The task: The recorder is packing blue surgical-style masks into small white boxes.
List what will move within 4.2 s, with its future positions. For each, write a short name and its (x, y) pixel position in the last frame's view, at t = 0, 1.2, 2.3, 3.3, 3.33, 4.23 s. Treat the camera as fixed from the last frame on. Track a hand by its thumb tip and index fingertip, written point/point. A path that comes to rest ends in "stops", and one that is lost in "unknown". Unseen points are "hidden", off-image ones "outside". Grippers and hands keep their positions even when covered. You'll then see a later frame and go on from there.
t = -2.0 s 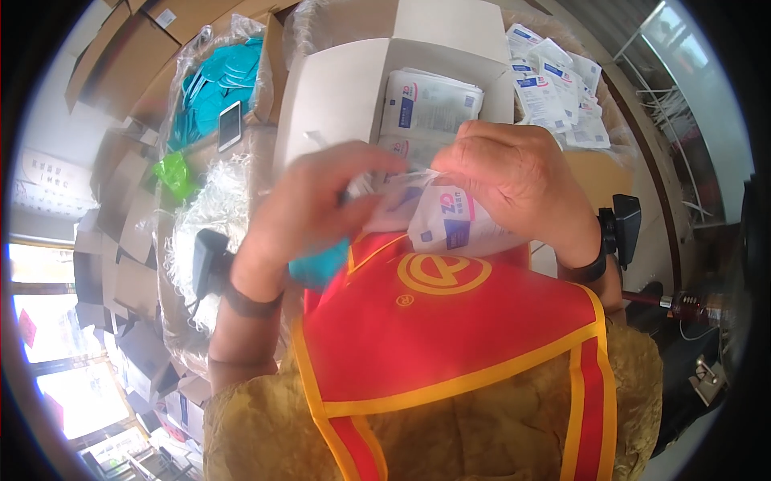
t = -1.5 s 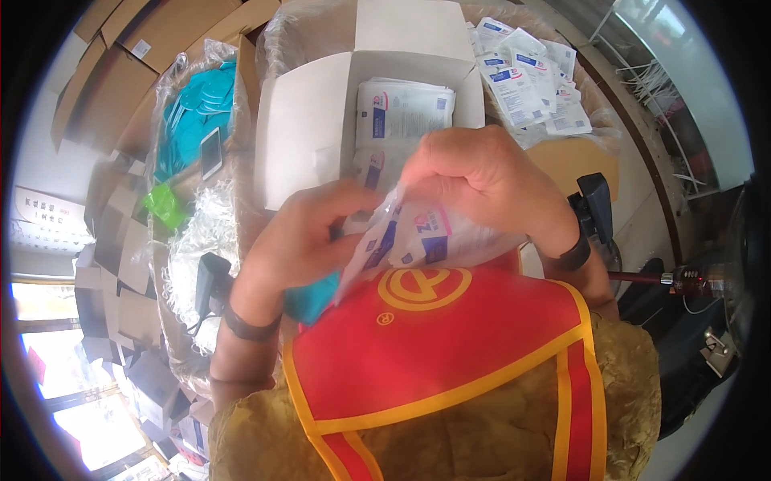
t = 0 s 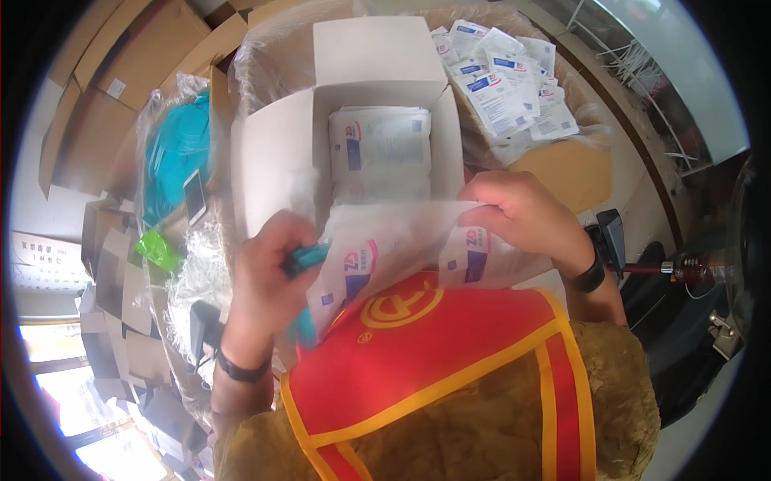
stack of teal masks: (305, 325) (313, 245) (289, 304) (248, 317) (249, 317) (283, 293)
white printed mask pouch: (404, 247) (487, 88) hidden hidden hidden hidden
folded teal mask: (310, 256) (343, 136) (295, 213) hidden hidden hidden
left hand: (312, 260)/(310, 243) (308, 158)/(282, 161) (192, 212)/(253, 192) (184, 241)/(204, 271) (186, 240)/(206, 270) (250, 205)/(251, 210)
right hand: (467, 223)/(462, 205) (482, 68)/(474, 56) (357, 194)/(359, 188) (374, 119)/(366, 107) (375, 120)/(366, 109) (354, 134)/(351, 121)

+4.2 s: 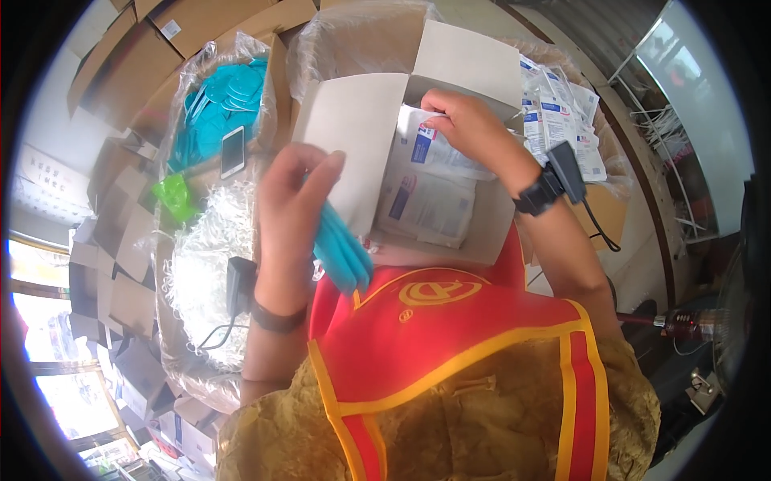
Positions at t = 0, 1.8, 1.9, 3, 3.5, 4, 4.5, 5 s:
stack of teal masks: (341, 253) (380, 283) (379, 283) (352, 307) (355, 315) (359, 313) (353, 307) (303, 271)
white printed mask pouch: (443, 144) (431, 244) (428, 245) (474, 267) (449, 283) (429, 276) (420, 248) (563, 177)
left hand: (333, 158)/(331, 163) (401, 194)/(398, 205) (398, 191)/(396, 204) (396, 249)/(421, 219) (392, 254)/(409, 205) (393, 244)/(413, 202) (391, 247)/(391, 208) (293, 176)/(285, 166)
right hand: (429, 127)/(429, 115) (447, 224)/(441, 217) (446, 229)/(439, 222) (461, 203)/(459, 197) (442, 226)/(443, 219) (429, 234)/(422, 220) (470, 212)/(468, 202) (589, 182)/(583, 179)

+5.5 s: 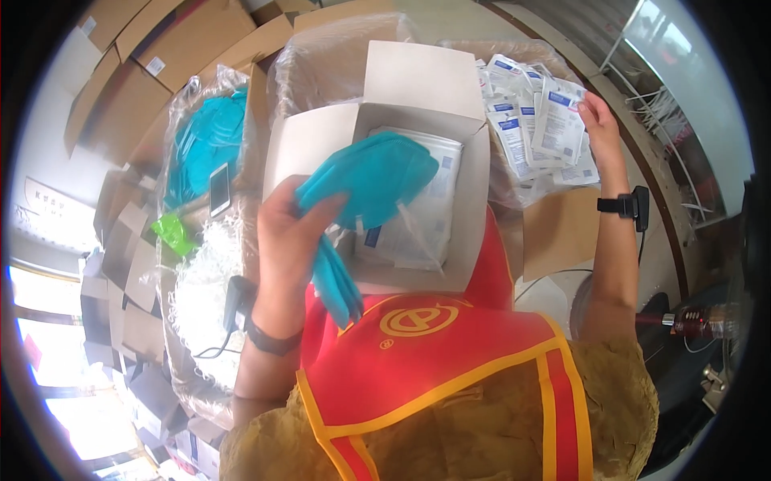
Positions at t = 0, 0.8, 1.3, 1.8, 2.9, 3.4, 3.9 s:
stack of teal masks: (336, 284) (295, 282) (299, 278) (281, 288) (341, 302) (310, 272) (327, 336)
white printed mask pouch: (560, 120) (546, 132) stops
white printed mask pouch: hidden hidden hidden (350, 209) (376, 267) (387, 277) (388, 299)
folded teal mask: (371, 180) (327, 170) (347, 185) hidden hidden hidden hidden
left hand: (338, 196)/(330, 187) (263, 180)/(279, 174) (219, 186)/(264, 169) (201, 209)/(230, 245) (353, 226)/(351, 224) (300, 190)/(300, 204) (368, 282)/(376, 254)
right hand: (587, 104)/(588, 100) (461, 224)/(466, 217) (405, 198)/(414, 190) (341, 310)/(329, 277) (374, 239)/(378, 230) (409, 331)/(415, 336) (383, 242)/(383, 240)

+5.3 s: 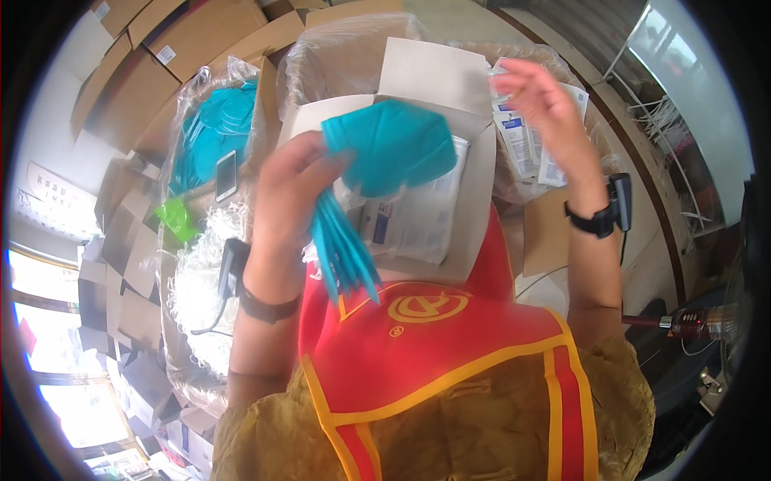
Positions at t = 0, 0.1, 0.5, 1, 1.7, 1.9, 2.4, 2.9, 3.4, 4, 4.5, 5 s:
stack of teal masks: (342, 247) (351, 249) (331, 221) (398, 276) (349, 168) (337, 136) (242, 134) (214, 266) (378, 313) (388, 320) (387, 311) (387, 310)
left hand: (344, 151)/(347, 144) (350, 139)/(353, 131) (265, 117)/(294, 138) (371, 257)/(367, 232) (380, 215)/(365, 143) (353, 179)/(355, 129) (229, 152)/(248, 135) (228, 233)/(283, 175) (346, 294)/(363, 267) (348, 287)/(367, 271) (336, 291)/(367, 267) (353, 292)/(374, 259)
right hand: (513, 92)/(501, 68) (435, 142)/(425, 110) (343, 229)/(330, 184) (431, 290)/(415, 222) (404, 197)/(355, 97) (426, 223)/(402, 93) (427, 224)/(423, 215) (392, 264)/(383, 255) (380, 250)/(370, 235) (402, 253)/(384, 238) (402, 251)/(385, 236) (431, 225)/(426, 222)

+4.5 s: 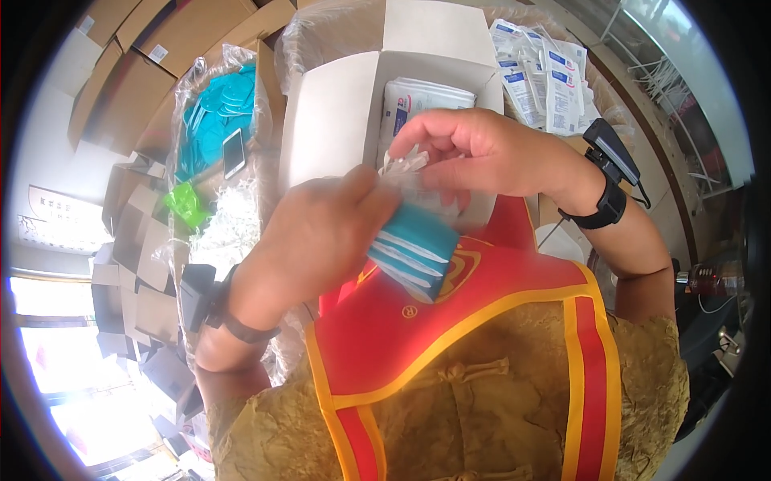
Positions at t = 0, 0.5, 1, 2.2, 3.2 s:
stack of teal masks: (412, 249) (412, 246) (419, 260) (421, 265) (356, 270)
left hand: (357, 235)/(387, 204) (375, 233)/(394, 193) (386, 243)/(406, 204) (387, 250)/(412, 213) (301, 248)/(310, 219)
right hand: (423, 177)/(403, 168) (448, 145)/(443, 143) (427, 184)/(406, 171) (431, 193)/(427, 180) (556, 263)/(571, 255)

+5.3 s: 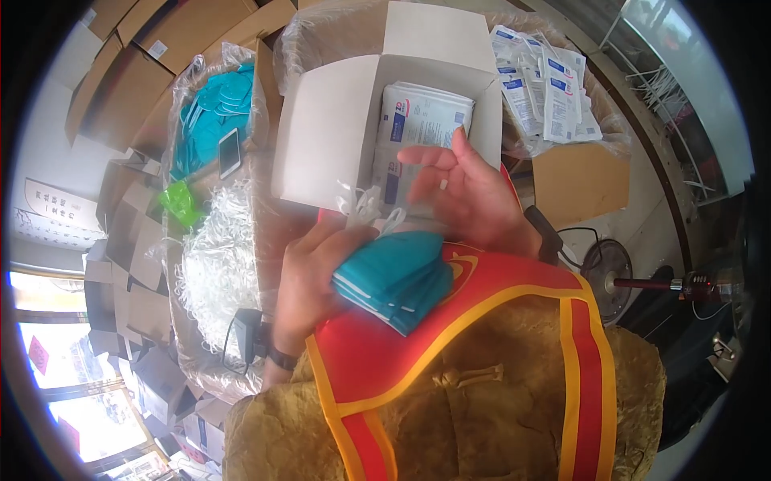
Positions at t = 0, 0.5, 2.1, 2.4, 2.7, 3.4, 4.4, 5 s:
stack of teal masks: (394, 279) (390, 260) (380, 265) (386, 264) (379, 260) (393, 270) (387, 260) (266, 223)
left hand: (373, 265)/(370, 229) (356, 250)/(367, 209) (348, 255)/(360, 211) (353, 254)/(365, 212) (349, 247)/(356, 203) (344, 255)/(371, 215) (349, 250)/(370, 191) (241, 221)/(237, 195)
right hand: (462, 131)/(403, 158) (465, 104)/(425, 127) (410, 192)/(406, 214) (423, 165)/(416, 169) (433, 151)/(432, 156) (429, 177)/(407, 150) (440, 238)/(457, 245) (605, 173)/(606, 207)

